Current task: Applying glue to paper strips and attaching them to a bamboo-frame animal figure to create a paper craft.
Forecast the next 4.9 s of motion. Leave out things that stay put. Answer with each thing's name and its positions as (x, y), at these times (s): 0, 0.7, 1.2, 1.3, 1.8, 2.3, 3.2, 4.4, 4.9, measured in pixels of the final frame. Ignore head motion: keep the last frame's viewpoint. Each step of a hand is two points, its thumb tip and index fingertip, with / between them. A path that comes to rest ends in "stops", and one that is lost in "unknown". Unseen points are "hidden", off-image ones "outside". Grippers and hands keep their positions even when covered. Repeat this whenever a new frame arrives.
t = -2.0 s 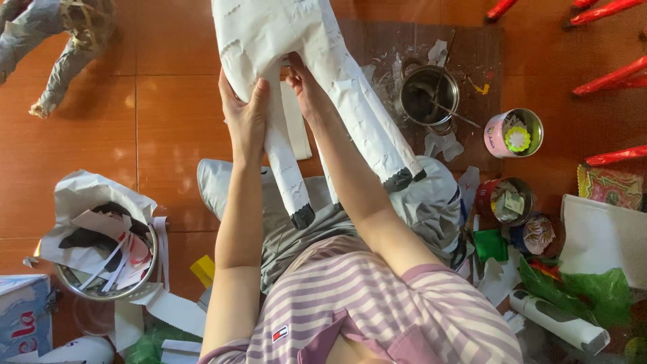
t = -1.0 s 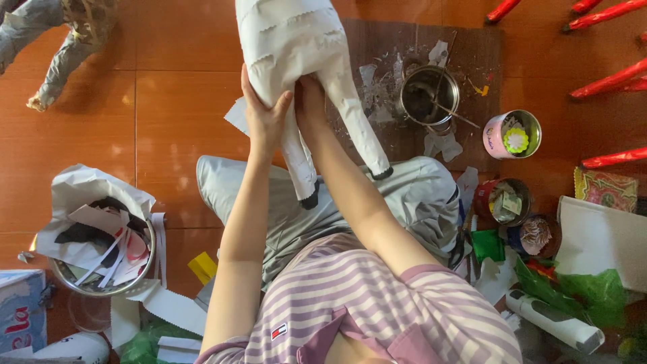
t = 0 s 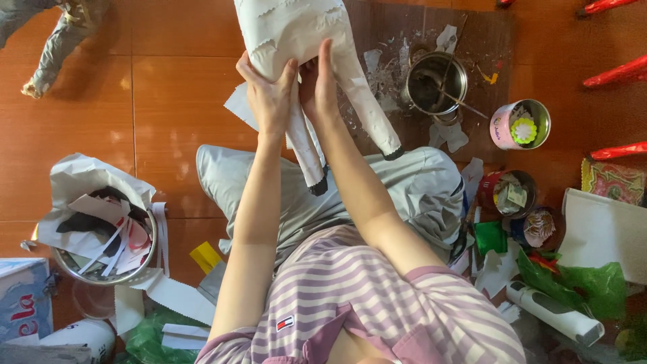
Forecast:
white paper horse figure: (293, 32) (295, 26) (261, 38) (261, 36) (295, 91) (297, 101) (309, 108) (299, 114) (305, 112)
thin glue brush: (463, 104) (463, 104) (463, 104) (463, 104) (463, 104) (463, 104) (455, 86) (436, 79) (468, 87)
short white paper piece: hidden hidden hidden hidden (298, 126) (308, 134) (324, 146) (317, 158) (318, 149)
left hand: (295, 60)/(251, 49) (284, 81)/(258, 66) (223, 99)/(259, 83) (225, 110)/(261, 91) (258, 168)/(265, 165) (310, 146)/(306, 128) (315, 143)/(310, 140) (311, 158)/(307, 154) (312, 143)/(306, 140)
right hand: (326, 46)/(305, 36) (323, 50)/(302, 41) (277, 80)/(272, 60) (277, 132)/(277, 95) (331, 208)/(324, 189) (365, 217)/(351, 207) (447, 111)/(447, 97) (386, 142)/(384, 139) (489, 108)/(491, 101)

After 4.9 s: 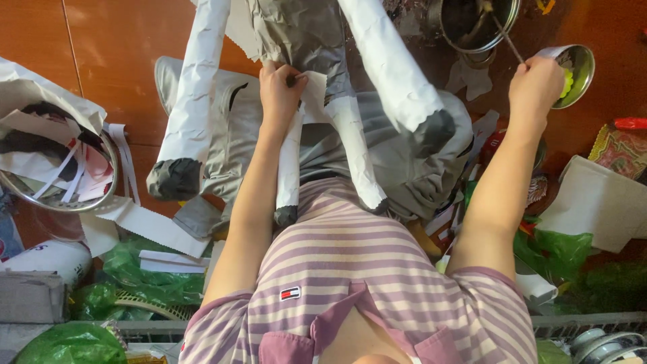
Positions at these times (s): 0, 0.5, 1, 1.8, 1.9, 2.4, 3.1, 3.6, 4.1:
thin glue brush: (505, 38) (489, 57) stops
left hand: (305, 81)/(298, 75) (310, 74)/(304, 73) (310, 81)/(299, 74) (302, 86)/(297, 68) (302, 86)/(296, 68) (302, 88)/(259, 46) (303, 82)/(261, 52) (297, 87)/(302, 78) (301, 84)/(299, 74)
right hand: (519, 70)/(523, 61) (324, 99)/(334, 85) (325, 88)/(334, 84) (324, 87)/(332, 83) (324, 87)/(333, 83) (323, 85)/(336, 81) (322, 79)/(329, 73) (323, 83)/(324, 72) (326, 88)/(327, 74)

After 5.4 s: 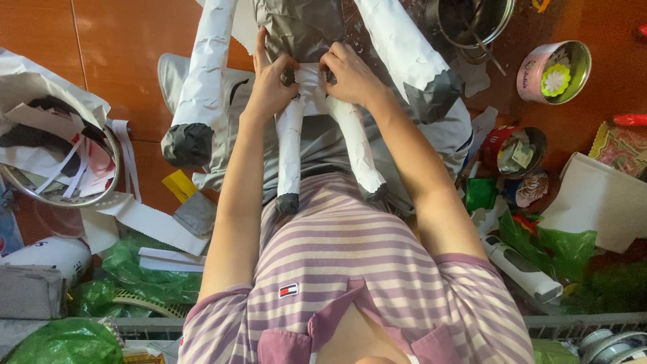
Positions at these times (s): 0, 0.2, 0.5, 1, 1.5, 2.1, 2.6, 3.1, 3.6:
white paper horse figure: (300, 30) (301, 29) (301, 27) (292, 22) outside outside outside outside outside
left hand: (294, 86)/(297, 68) (285, 79)/(291, 65) (206, 44)/(222, 24) (187, 49)/(214, 20) (142, 10)/(206, 7) outside outside outside (231, 38)/outside
right hand: (328, 83)/(324, 69) (330, 77)/(323, 68) (341, 66)/(331, 62) (367, 100)/(371, 102) (360, 64)/(349, 54) outside outside outside (320, 13)/outside

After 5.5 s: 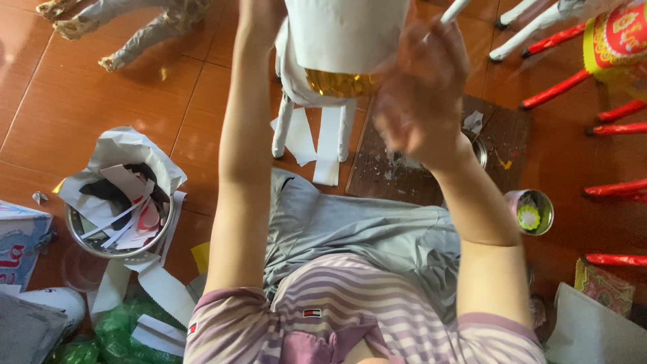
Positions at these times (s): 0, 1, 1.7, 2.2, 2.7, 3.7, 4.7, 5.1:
white paper horse figure: hidden (292, 8) outside outside hidden hidden hidden hidden
bamboo-frame animal figure with grey paper: (152, 18) (152, 18) (152, 18) (152, 18) (152, 18) hidden (348, 121) (381, 152)
right hand: (378, 93)/(372, 71) (340, 84)/(336, 74) unknown

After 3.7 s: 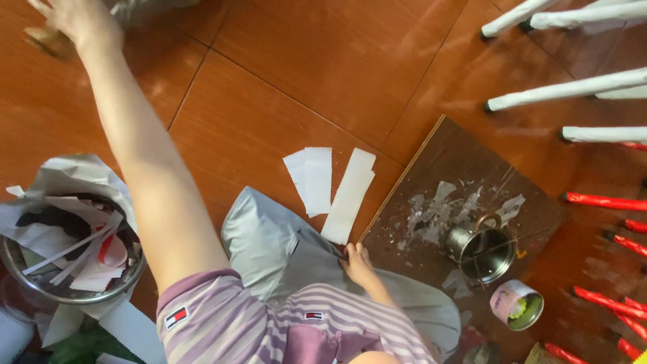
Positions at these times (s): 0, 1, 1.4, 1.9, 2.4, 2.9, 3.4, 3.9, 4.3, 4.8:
bamboo-frame animal figure with grey paper: hidden (391, 182) (398, 201) (418, 203) (414, 190) (402, 169) (385, 254) (379, 286) (418, 232) (444, 243)
right hand: (340, 262)/(346, 254) (374, 239)/(363, 227) (377, 253)/(394, 218) (398, 240)/(413, 233) (401, 232)/(413, 225) (416, 228)/(417, 222) (479, 221)/(480, 213) (507, 212)/(505, 203) (451, 225)/(448, 220) (419, 247)/(440, 237)

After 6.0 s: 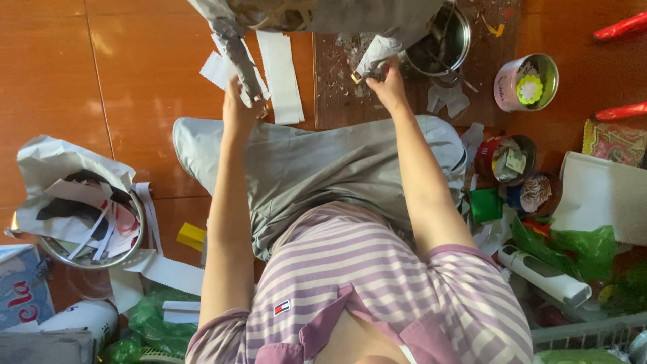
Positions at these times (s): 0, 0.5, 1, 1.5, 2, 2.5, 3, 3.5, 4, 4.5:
bamboo-frame animal figure with grey paper: (318, 15) (341, 8) (197, 86) stops
long white paper strip: (170, 272) (170, 272) (170, 272) (170, 272) (205, 285) (218, 206) (385, 144) (441, 169) (412, 188) (427, 188)
left hand: (264, 98)/(242, 72) (189, 91)/(163, 76) (236, 165)/(221, 157) (220, 167)/(211, 161) (164, 267)/(137, 283) (198, 206)/(182, 195) (337, 200)/(337, 166) (328, 177)/(327, 170) (319, 179)/(318, 164) (221, 67)/(213, 64)
right hand: (368, 77)/(389, 44) (324, 83)/(326, 60) (289, 122)/(279, 109) (330, 153)/(325, 151) (341, 149)/(337, 149) (324, 169)/(318, 167) (412, 121)/(401, 119) (552, 163)/(569, 162) (503, 205)/(529, 214) (479, 149)/(486, 140)

